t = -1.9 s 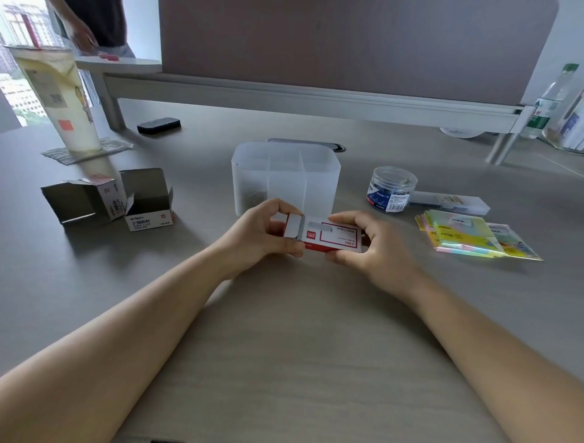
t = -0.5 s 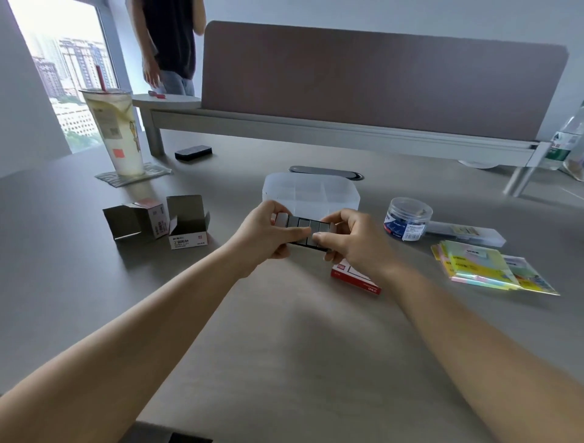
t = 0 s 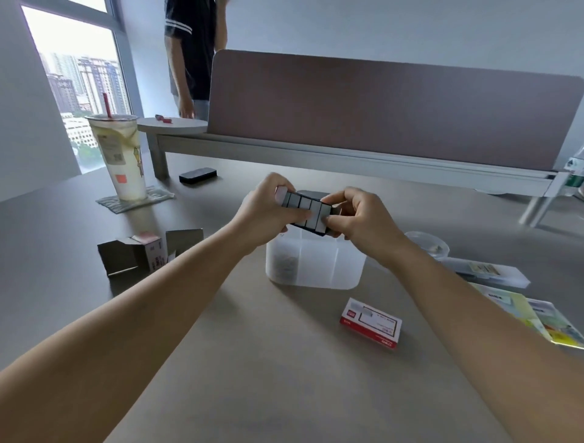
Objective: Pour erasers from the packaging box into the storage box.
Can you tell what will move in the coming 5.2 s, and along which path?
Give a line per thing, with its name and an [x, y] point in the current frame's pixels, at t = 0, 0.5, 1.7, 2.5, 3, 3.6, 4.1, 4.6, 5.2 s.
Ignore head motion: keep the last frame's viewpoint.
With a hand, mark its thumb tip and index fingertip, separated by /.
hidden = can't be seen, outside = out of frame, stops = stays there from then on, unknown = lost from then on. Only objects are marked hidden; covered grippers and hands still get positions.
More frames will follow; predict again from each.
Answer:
gray cardboard inner tray: [305, 211] [309, 210] [311, 214] [315, 214] [315, 214] [315, 213] [316, 217] [315, 216] [315, 209]
bunch of small gray eraser blocks: [307, 211] [310, 211] [311, 216] [316, 216] [316, 220] [319, 225] [315, 227] [315, 232] [311, 270]
left hand: [312, 209]/[295, 190] [310, 215]/[304, 188] [311, 221]/[311, 190] [315, 218]/[317, 186] [314, 221]/[313, 191] [314, 218]/[313, 195] [319, 208]/[315, 189] [309, 200]/[313, 196] [295, 190]/[300, 191]
right hand: [322, 215]/[318, 202] [319, 222]/[323, 208] [317, 228]/[319, 212] [329, 224]/[329, 214] [326, 231]/[323, 216] [324, 229]/[323, 214] [321, 224]/[322, 211] [322, 219]/[321, 211] [322, 204]/[318, 207]

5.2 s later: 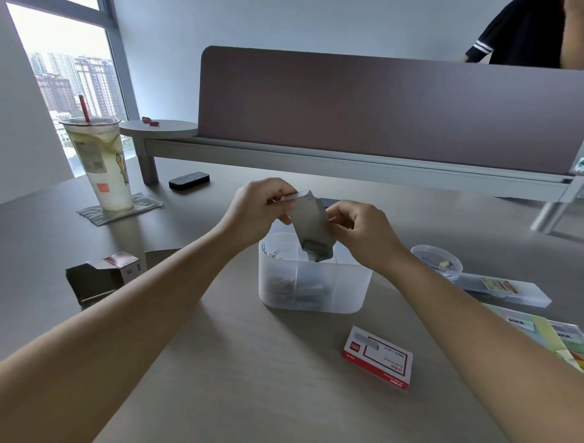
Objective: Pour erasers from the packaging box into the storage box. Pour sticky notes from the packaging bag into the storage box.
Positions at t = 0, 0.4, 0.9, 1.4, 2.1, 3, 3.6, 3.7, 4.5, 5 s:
red and white box sleeve: [378, 356] [378, 356] [378, 356] [378, 356] [308, 366] [186, 297] [195, 297] stops
gray cardboard inner tray: [312, 226] [312, 227] [308, 221] [322, 250] [191, 348] [133, 296] [127, 298] stops
clear bag with yellow header: [527, 329] [527, 329] [527, 329] [527, 329] [527, 329] [527, 329] [527, 329] [513, 331] [401, 322] [319, 314]
left hand: [291, 203]/[296, 205] [283, 220]/[286, 212] [282, 223]/[291, 198] [318, 282]/[315, 206] [186, 369]/[160, 335] [124, 341]/[104, 285] [387, 390]/[367, 332] [397, 385]/[378, 331] [382, 336]/[370, 301] [306, 288]/[306, 298]
right hand: [320, 219]/[316, 222] [332, 231]/[316, 228] [334, 219]/[318, 214] [351, 243]/[348, 248] [295, 398]/[297, 347] [191, 340]/[201, 291] [468, 368]/[469, 329] [495, 358]/[501, 316] [434, 309]/[424, 306] [352, 292]/[346, 285]

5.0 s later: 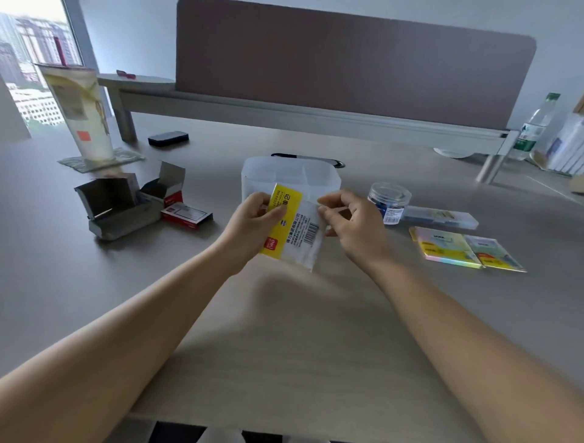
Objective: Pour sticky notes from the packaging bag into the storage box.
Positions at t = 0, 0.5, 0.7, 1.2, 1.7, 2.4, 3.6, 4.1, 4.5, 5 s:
clear bag with yellow header: [294, 227] [278, 219] [283, 221] [275, 213] [269, 220] [280, 214] [249, 146] [241, 147] [249, 143] [253, 137]
pastel sticky note strips: hidden hidden hidden hidden hidden hidden [299, 125] [286, 164] stops
left hand: [283, 201]/[283, 206] [262, 192]/[264, 196] [268, 194]/[268, 198] [257, 190]/[259, 193] [256, 193]/[259, 196] [262, 193]/[269, 189] [234, 120]/[234, 122] [226, 124]/[226, 125] [237, 126]/[236, 126] [238, 123]/[243, 118]
right hand: [320, 203]/[315, 199] [314, 205]/[315, 209] [302, 206]/[316, 210] [309, 209]/[324, 197] [310, 217]/[324, 197] [298, 196]/[302, 200] [315, 115]/[317, 118] [280, 160]/[282, 160] [290, 134]/[291, 130] [272, 140]/[271, 139]

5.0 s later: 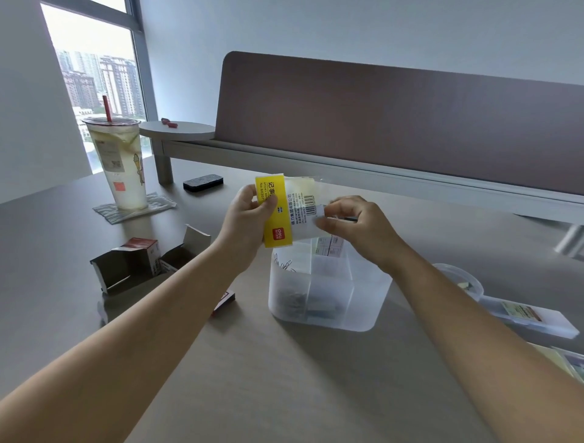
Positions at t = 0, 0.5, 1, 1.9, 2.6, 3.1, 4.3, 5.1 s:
clear bag with yellow header: [288, 210] [293, 210] [263, 209] [277, 214] [223, 339] [212, 353] [198, 334] [198, 334]
clear bag with yellow header: [555, 359] [555, 359] [555, 359] [555, 359] [555, 359] [555, 359] [537, 370] [466, 352]
pastel sticky note strips: hidden hidden [343, 219] [327, 245] stops
left hand: [273, 194]/[278, 191] [275, 195]/[279, 192] [248, 191]/[251, 190] [264, 196]/[265, 194] [207, 309]/[190, 285] [249, 392]/[235, 324] [447, 426]/[423, 351] [453, 383]/[435, 340]
right hand: [310, 217]/[309, 213] [326, 216]/[324, 222] [354, 202]/[348, 202] [320, 234]/[324, 223] [309, 382]/[310, 338] [312, 385]/[312, 347] [548, 407]/[547, 372] [532, 357]/[506, 358]

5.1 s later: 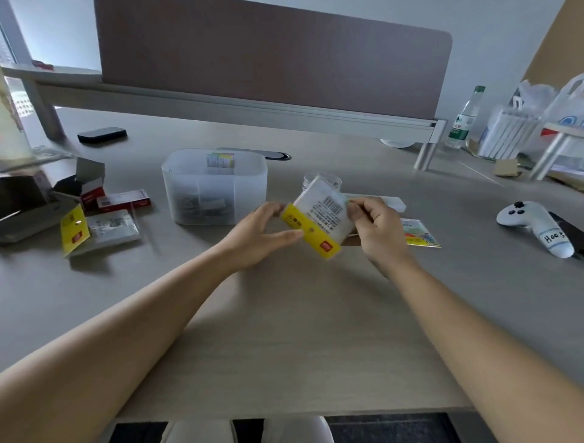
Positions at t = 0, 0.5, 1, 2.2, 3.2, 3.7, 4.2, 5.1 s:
clear bag with yellow header: [318, 216] [224, 211] [210, 219] [194, 203] [184, 169] [169, 130] [150, 127] [152, 133]
pastel sticky note strips: hidden hidden hidden hidden hidden hidden [216, 111] [218, 167]
left hand: [303, 230]/[296, 211] [224, 188]/[218, 186] [215, 209]/[211, 202] [189, 190]/[186, 188] [182, 162]/[184, 154] [168, 130]/[170, 121] [148, 125]/[150, 118] [147, 132]/[148, 126]
right hand: [347, 202]/[334, 208] [256, 186]/[257, 172] [242, 195]/[240, 195] [237, 208]/[257, 186] [218, 158]/[218, 161] [199, 119]/[199, 126] [240, 102]/[235, 108] [213, 158]/[216, 154]

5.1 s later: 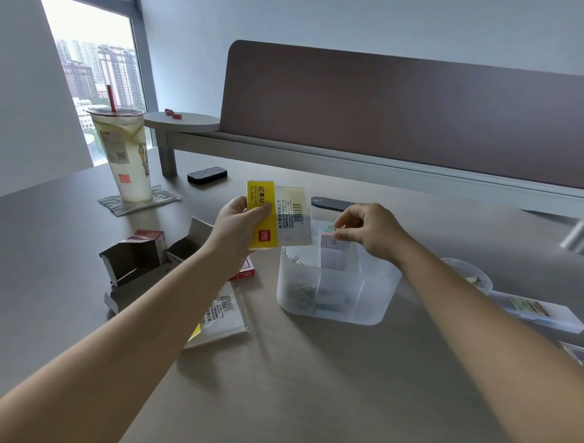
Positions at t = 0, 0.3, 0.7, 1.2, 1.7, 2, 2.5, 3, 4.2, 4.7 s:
clear bag with yellow header: [279, 215] [285, 211] [288, 213] [290, 206] [282, 208] [274, 206] [275, 203] [274, 203] [215, 298] [211, 307]
pastel sticky note strips: hidden hidden hidden [314, 223] [324, 217] [339, 208] [348, 230] [346, 223] [340, 255] [340, 255]
left hand: [268, 203]/[270, 198] [277, 202]/[277, 195] [284, 205]/[284, 197] [278, 196]/[284, 186] [272, 199]/[277, 192] [265, 198]/[268, 190] [265, 195]/[265, 187] [264, 195]/[266, 187] [207, 279]/[186, 254] [303, 339]/[289, 290]
right hand: [329, 233]/[332, 227] [337, 207]/[339, 203] [321, 219]/[318, 205] [311, 218]/[307, 219] [336, 208]/[334, 216] [360, 195]/[355, 202] [356, 203]/[353, 213] [352, 196]/[350, 203] [303, 366]/[306, 323] [360, 379]/[360, 337]

